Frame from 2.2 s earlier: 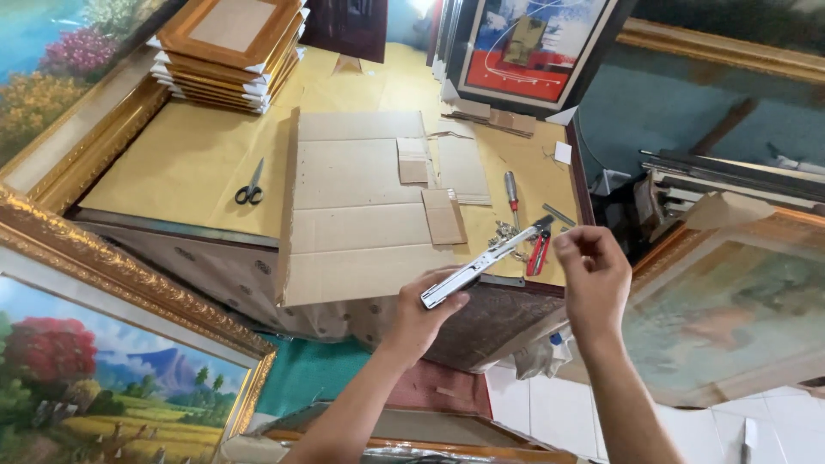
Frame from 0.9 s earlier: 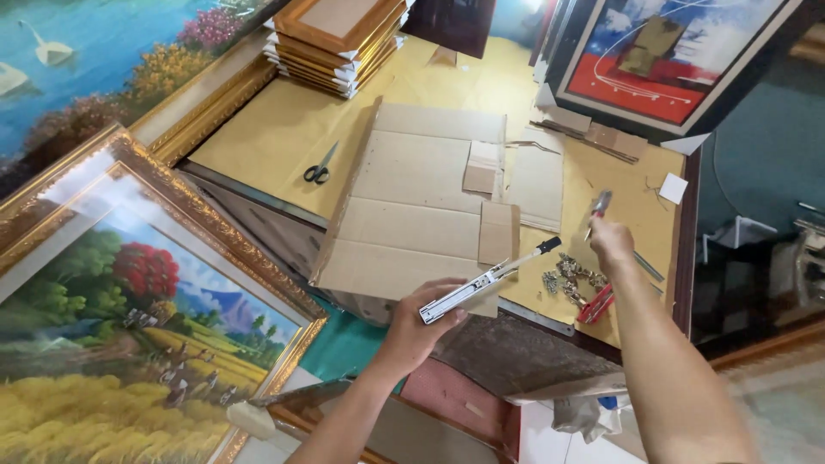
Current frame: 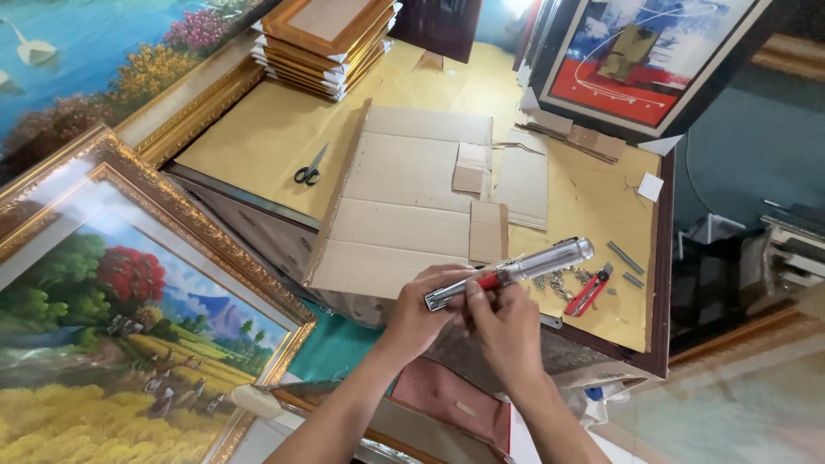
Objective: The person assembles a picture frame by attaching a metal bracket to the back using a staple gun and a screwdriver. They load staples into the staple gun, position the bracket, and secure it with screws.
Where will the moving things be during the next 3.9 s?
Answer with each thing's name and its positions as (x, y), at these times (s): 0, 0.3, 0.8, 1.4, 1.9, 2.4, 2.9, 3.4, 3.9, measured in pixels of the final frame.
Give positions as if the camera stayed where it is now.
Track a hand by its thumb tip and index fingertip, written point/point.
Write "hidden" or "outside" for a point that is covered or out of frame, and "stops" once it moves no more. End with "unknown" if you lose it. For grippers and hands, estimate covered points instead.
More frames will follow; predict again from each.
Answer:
metal staple gun: (454, 294) (453, 293) (471, 300) (470, 304) (475, 306) (462, 298) (455, 303) (441, 293) (411, 321)
screwdriver with clear and red handle: (508, 273) (508, 272) (549, 313) (530, 316) (526, 350) (520, 337) (520, 325) (519, 347) (486, 274)
left hand: (459, 312)/(476, 274) (461, 314)/(476, 276) (478, 318)/(484, 289) (473, 324)/(478, 293) (474, 331)/(482, 297) (460, 328)/(470, 289) (461, 328)/(465, 292) (447, 313)/(452, 291) (395, 323)/(400, 305)
right hand: (470, 281)/(455, 307) (469, 280)/(463, 293) (495, 299)/(488, 299) (481, 315)/(471, 318) (466, 355)/(462, 356) (453, 317)/(452, 329) (463, 315)/(450, 321) (455, 328)/(464, 298) (504, 296)/(435, 219)

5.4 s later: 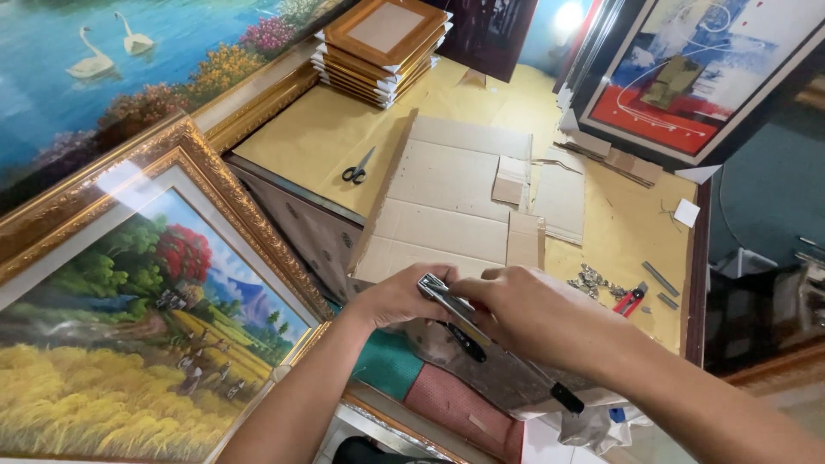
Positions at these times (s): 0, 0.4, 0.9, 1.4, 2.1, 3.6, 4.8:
metal staple gun: (462, 317) (462, 308) (478, 335) (473, 327) (456, 301) (460, 316) (471, 308)
screwdriver with clear and red handle: hidden hidden (614, 251) (575, 273) (495, 313) (526, 323) (505, 318)
left hand: (462, 322)/(458, 299) (463, 310)/(448, 296) (483, 344)/(476, 322) (472, 333)/(465, 309) (454, 311)/(443, 294) (458, 324)/(442, 313) (471, 314)/(460, 302)
right hand: (474, 311)/(459, 301) (473, 306)/(472, 305) (619, 201)/(608, 188) (548, 277)/(549, 264) (479, 319)/(483, 305) (499, 319)/(494, 305) (488, 320)/(498, 312)

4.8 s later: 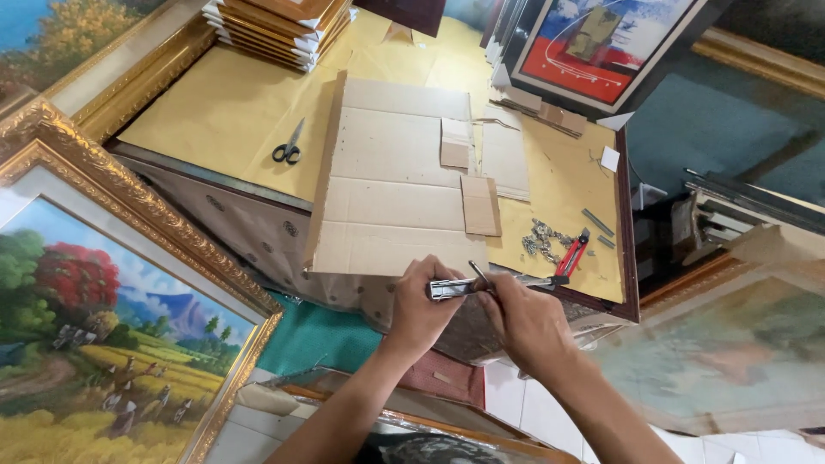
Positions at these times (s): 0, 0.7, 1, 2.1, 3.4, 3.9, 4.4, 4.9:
metal staple gun: (462, 287) (471, 283) (471, 288) (483, 279) stops
screwdriver with clear and red handle: (496, 291) (517, 294) (501, 291) (518, 289) (547, 286) (536, 296) (530, 294) (540, 294)
left hand: (463, 294)/(452, 284) (469, 294)/(459, 282) (467, 291)/(460, 286) (478, 290)/(473, 280) (478, 292)/(464, 281) (479, 295)/(467, 282) (477, 289)/(463, 277) (480, 288)/(466, 278)
right hand: (481, 297)/(487, 286) (509, 293)/(515, 283) (490, 288)/(499, 285) (501, 288)/(506, 272) (513, 284)/(505, 275) (514, 298)/(500, 288) (508, 305)/(506, 283) (513, 303)/(502, 276)

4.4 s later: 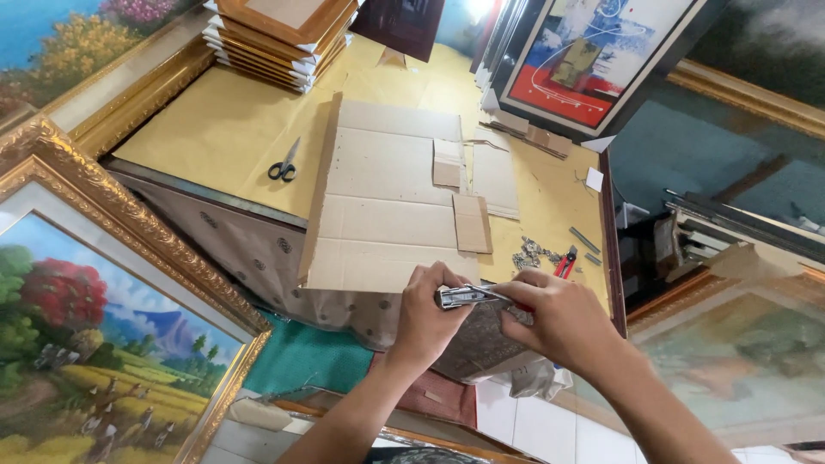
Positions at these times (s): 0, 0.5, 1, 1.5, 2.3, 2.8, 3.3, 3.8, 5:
screwdriver with clear and red handle: (522, 307) (531, 307) (520, 314) (521, 312) (524, 308) (509, 318) (511, 314) (502, 310) (531, 321)
left hand: (470, 303)/(457, 291) (474, 302)/(460, 292) (474, 303)/(465, 294) (474, 301)/(465, 292) (476, 298)/(466, 291) (476, 300)/(472, 292) (482, 299)/(473, 287) (469, 291)/(474, 282) (476, 306)/(464, 298)
right hand: (501, 318)/(498, 297) (506, 316)/(495, 290) (507, 322)/(490, 300) (507, 323)/(496, 300) (510, 318)/(497, 289) (502, 331)/(471, 296) (502, 326)/(474, 295) (500, 321)/(462, 289) (512, 281)/(493, 298)

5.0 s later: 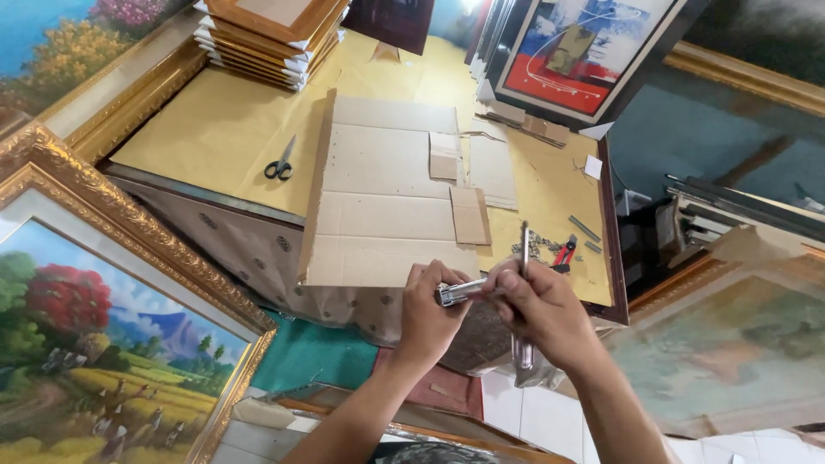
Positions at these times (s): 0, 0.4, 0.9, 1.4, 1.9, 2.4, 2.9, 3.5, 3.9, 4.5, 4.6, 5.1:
screwdriver with clear and red handle: (523, 309) (505, 296) (502, 294) (534, 290) (480, 299) (501, 294) (490, 303) (492, 299) (491, 296) (513, 291) (513, 295) (503, 295)
right hand: (503, 270)/(486, 288) (467, 277)/(466, 301) (468, 275)/(469, 304) (504, 262)/(493, 265) (464, 302)/(469, 296) (465, 297)/(462, 292) (466, 312)/(462, 301) (460, 311)/(468, 307) (456, 309)/(466, 305) (497, 291)/(495, 285) (495, 296)/(492, 286) (496, 297)/(493, 292)

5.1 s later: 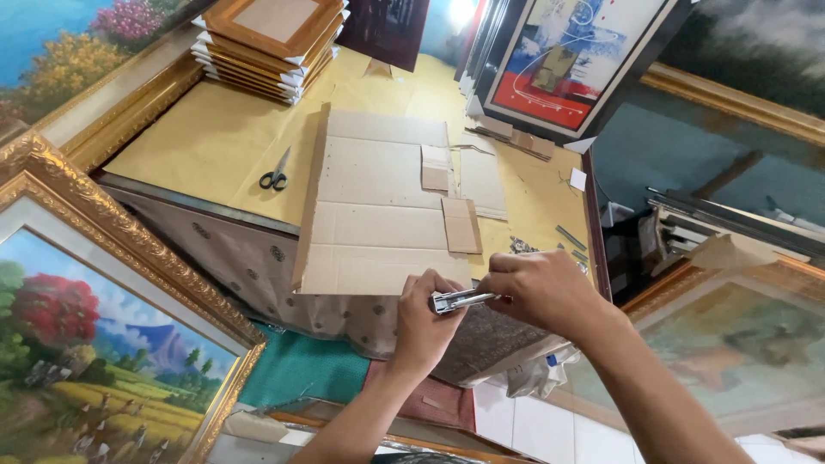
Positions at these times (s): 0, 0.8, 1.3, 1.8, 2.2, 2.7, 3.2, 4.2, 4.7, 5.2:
screwdriver with clear and red handle: (499, 296) (500, 309) (489, 317) (546, 266) (546, 267) (522, 274) (501, 290) (508, 273) (510, 273) (494, 291)
left hand: (464, 305)/(453, 299) (464, 308)/(454, 298) (467, 308)/(451, 297) (462, 297)/(446, 287) (460, 295)/(445, 287) (452, 295)/(436, 286) (457, 299)/(442, 289) (467, 301)/(455, 290) (470, 302)/(458, 293) (462, 292)/(448, 283)
right hand: (492, 299)/(489, 294) (497, 312)/(486, 306) (482, 314)/(470, 298) (523, 265)/(510, 248) (503, 263)/(503, 248) (480, 280)/(480, 269) (475, 294)/(465, 283) (482, 290)/(480, 284) (481, 289)/(479, 284) (489, 285)/(470, 271)

